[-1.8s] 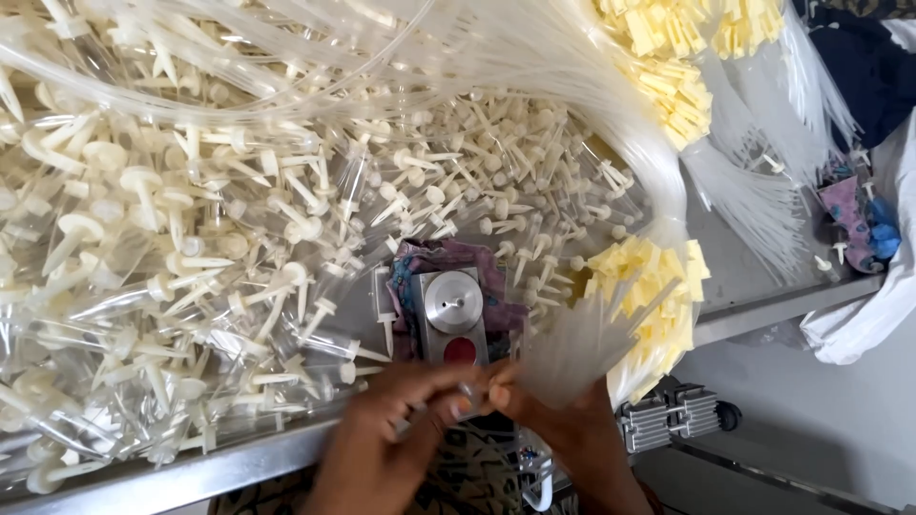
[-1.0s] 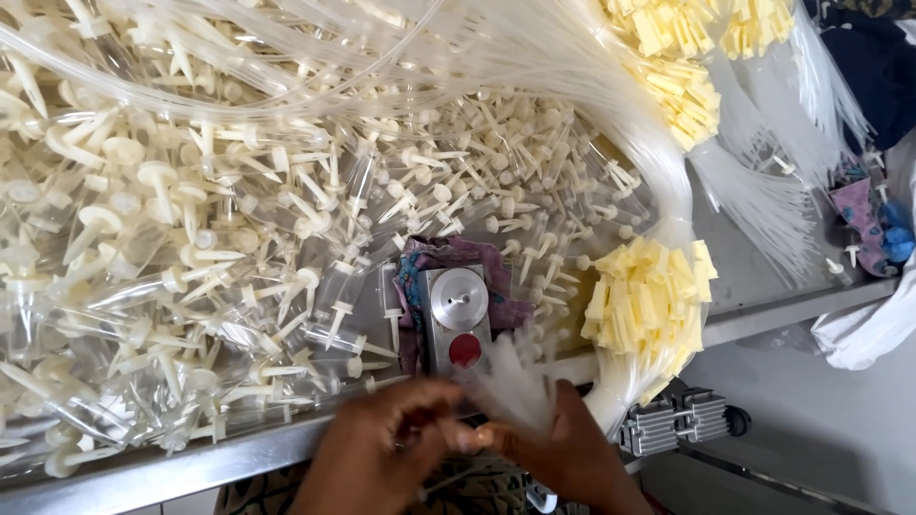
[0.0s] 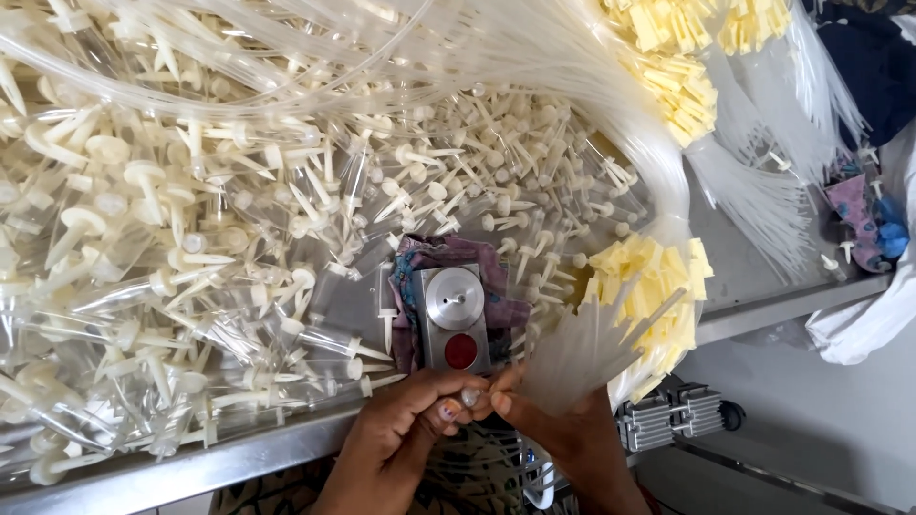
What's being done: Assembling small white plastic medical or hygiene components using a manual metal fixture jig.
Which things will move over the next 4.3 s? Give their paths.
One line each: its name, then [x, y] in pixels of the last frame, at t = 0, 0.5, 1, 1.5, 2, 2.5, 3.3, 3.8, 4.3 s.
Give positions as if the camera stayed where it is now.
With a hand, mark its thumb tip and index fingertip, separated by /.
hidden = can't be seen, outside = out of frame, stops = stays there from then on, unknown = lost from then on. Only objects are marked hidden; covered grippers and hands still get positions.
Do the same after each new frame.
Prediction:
bundle of clear plastic tubes: [575, 360] [505, 401] [491, 349] [570, 361] [500, 415] [537, 371] [578, 370] [499, 419] [502, 356]
clear drip chamber with white spike: hidden hidden hidden [466, 393] [442, 454] hidden hidden hidden hidden
left hand: [445, 414]/[474, 384] [447, 428]/[457, 414] [373, 342]/[350, 329] [454, 404]/[472, 380] [440, 427]/[451, 403] [389, 358]/[360, 339] [452, 402]/[476, 381] [437, 420]/[459, 395] [333, 341]/[341, 310]
right hand: [499, 401]/[500, 390] [470, 438]/[497, 382] [482, 382]/[496, 367] [495, 391]/[497, 385] [462, 448]/[467, 421] [485, 423]/[488, 413] [500, 396]/[500, 386] [466, 456]/[464, 430] [489, 385]/[494, 354]

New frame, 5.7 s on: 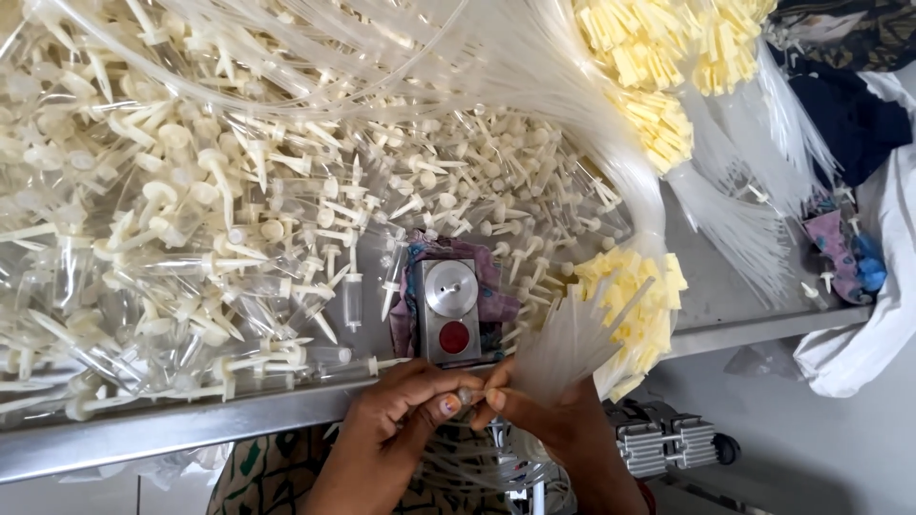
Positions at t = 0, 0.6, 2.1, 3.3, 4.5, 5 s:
bundle of clear plastic tubes: [561, 351] [559, 328] [545, 327] [589, 304] [548, 320] [534, 367]
left hand: [454, 402]/[475, 388] [482, 456]/[496, 428] [336, 290]/[353, 276] [480, 451]/[481, 362] [373, 159]/[416, 8] [462, 389]/[475, 383]
right hand: [497, 395]/[495, 385] [491, 364]/[493, 362] [491, 356]/[501, 351] [508, 337]/[504, 326] [497, 355]/[502, 350] [492, 402]/[516, 366]

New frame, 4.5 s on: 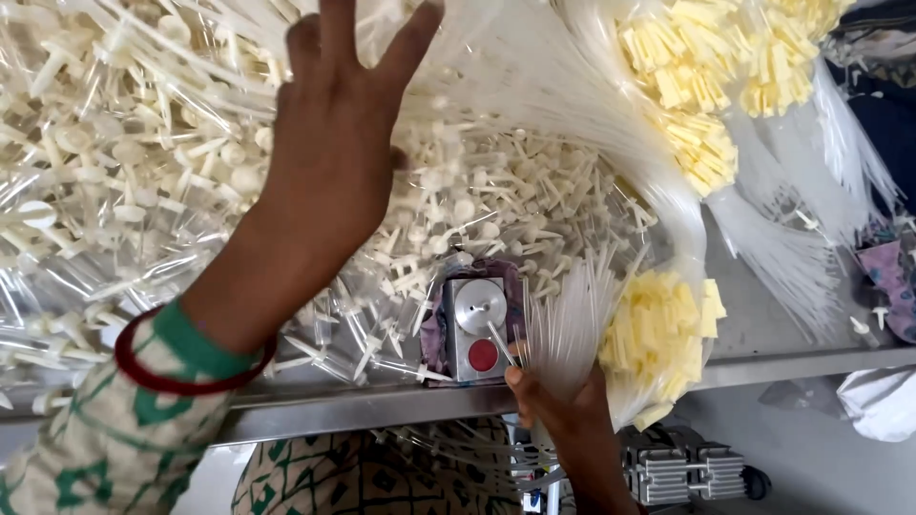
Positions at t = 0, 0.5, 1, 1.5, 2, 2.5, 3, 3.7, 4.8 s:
bundle of clear plastic tubes: [567, 336] [551, 384] [506, 359] [591, 389] [529, 421] [547, 364] [599, 391] [596, 392] [556, 378]
clear drip chamber with white spike: hidden hidden [374, 349] [477, 415] hidden hidden hidden hidden hidden
clear drip chamber with white spike: hidden hidden hidden hidden hidden [441, 364] [490, 414] [492, 428] hidden
left hand: [389, 165]/[432, 12] [472, 403]/[487, 398] [376, 361]/[383, 323] [467, 430]/[488, 399] [464, 447]/[479, 429] [409, 380]/[439, 351] [470, 427]/[498, 400] [478, 433]/[500, 412] [428, 373]/[431, 360]
right hand: [510, 371]/[516, 365] [504, 419]/[532, 381] [502, 402]/[515, 380] [510, 418]/[510, 410] [486, 466]/[494, 427] [510, 396]/[511, 376] [516, 418]/[515, 413] [519, 428]/[522, 411] [514, 416]/[536, 399]

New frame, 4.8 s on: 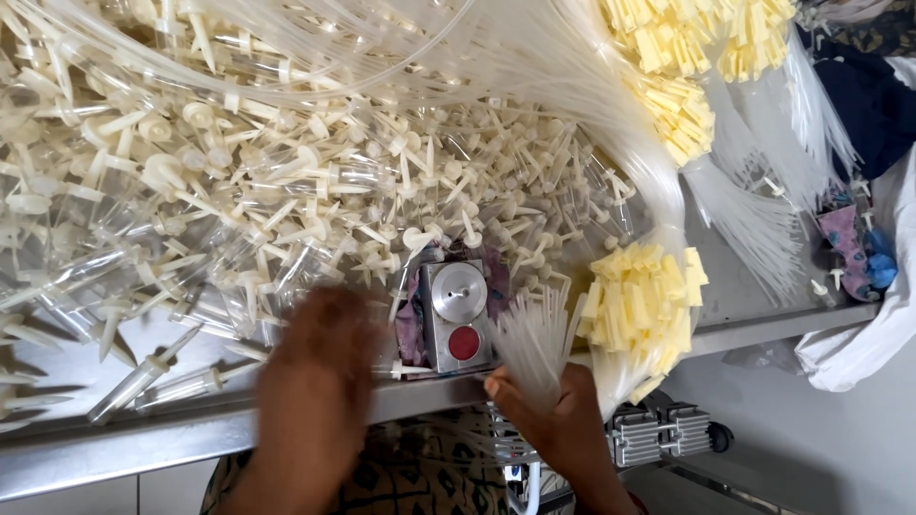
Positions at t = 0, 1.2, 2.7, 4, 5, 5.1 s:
bundle of clear plastic tubes: [534, 351] [501, 407] [565, 362] [585, 366] [480, 478] [510, 417]
left hand: [404, 354]/[407, 340] [448, 416]/[454, 385] [446, 420]/[481, 380] [464, 412]/[477, 381] [390, 334]/[377, 314] [364, 324]/[352, 304]
right hand: [493, 391]/[514, 372] [473, 432]/[474, 415] [499, 394]/[502, 385] [503, 396]/[502, 388] [494, 409]/[497, 406] [498, 405]/[501, 402]

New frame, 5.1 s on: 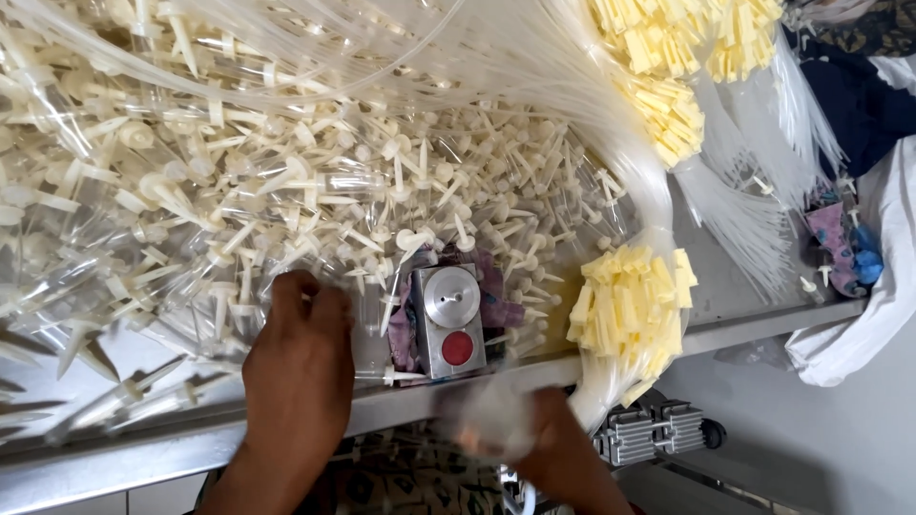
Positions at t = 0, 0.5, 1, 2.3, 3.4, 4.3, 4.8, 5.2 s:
bundle of clear plastic tubes: [501, 415] [554, 360] [551, 369] [493, 335] [537, 345] [500, 369] [509, 349] [564, 365]
clear drip chamber with white spike: hidden hidden hidden hidden hidden [419, 415] [374, 437] hidden
left hand: [351, 326]/[339, 306] [443, 399]/[454, 356] [452, 413]/[478, 381] [376, 342]/[403, 311] [427, 360]/[446, 336] [438, 411]/[452, 385] [325, 328]/[349, 293] [448, 396]/[462, 367]
right hand: [489, 404]/[493, 401] [491, 384]/[496, 373] [487, 397]/[488, 392] [484, 379]/[497, 361] [488, 385]/[495, 377] [467, 397]/[469, 393] [485, 381]/[491, 365] [495, 386]/[491, 382]

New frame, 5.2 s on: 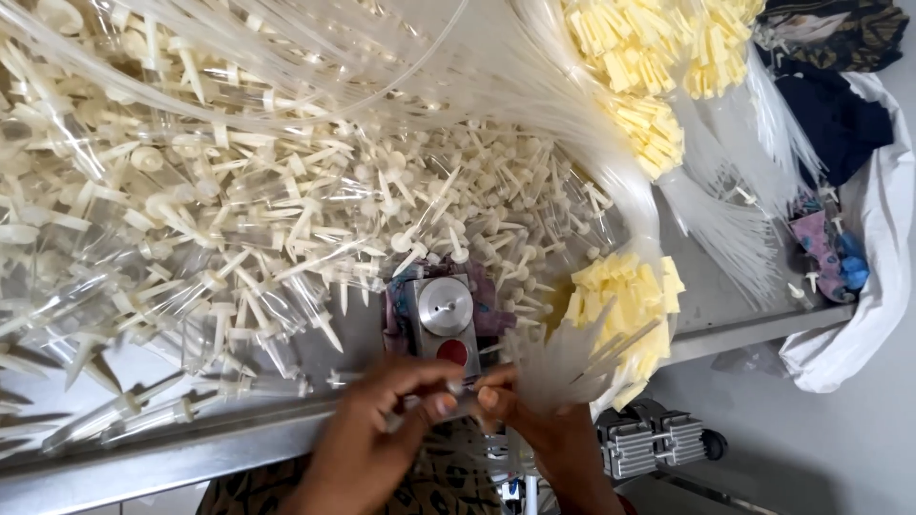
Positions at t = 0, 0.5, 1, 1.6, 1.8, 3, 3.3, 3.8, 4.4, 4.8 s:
bundle of clear plastic tubes: [554, 369] [508, 384] [453, 490] [538, 347] [548, 356] [515, 372] [503, 365] [507, 351] [494, 353] [557, 361]
clear drip chamber with white spike: [447, 389] [409, 423] hidden hidden hidden hidden hidden hidden hidden hidden
clear drip chamber with white spike: hidden hidden hidden [446, 381] [457, 388] [423, 415] [440, 424] hidden hidden hidden
clear drip chamber with white spike: hidden hidden hidden hidden hidden hidden hidden hidden [402, 366] [467, 387]
left hand: [441, 401]/[454, 372] [429, 426]/[446, 388] [351, 330]/[325, 313] [431, 389]/[448, 358] [445, 397]/[466, 378] [435, 424]/[452, 387] [442, 399]/[450, 385] [388, 331]/[394, 299] [412, 375]/[418, 345] [459, 397]/[477, 377]
right hand: [488, 392]/[484, 389] [475, 406]/[482, 377] [455, 484]/[455, 448] [483, 378]/[484, 373] [489, 384]/[492, 373] [476, 400]/[478, 390] [466, 424]/[468, 409] [472, 401]/[473, 394] [472, 380]/[477, 362] [490, 388]/[488, 384]

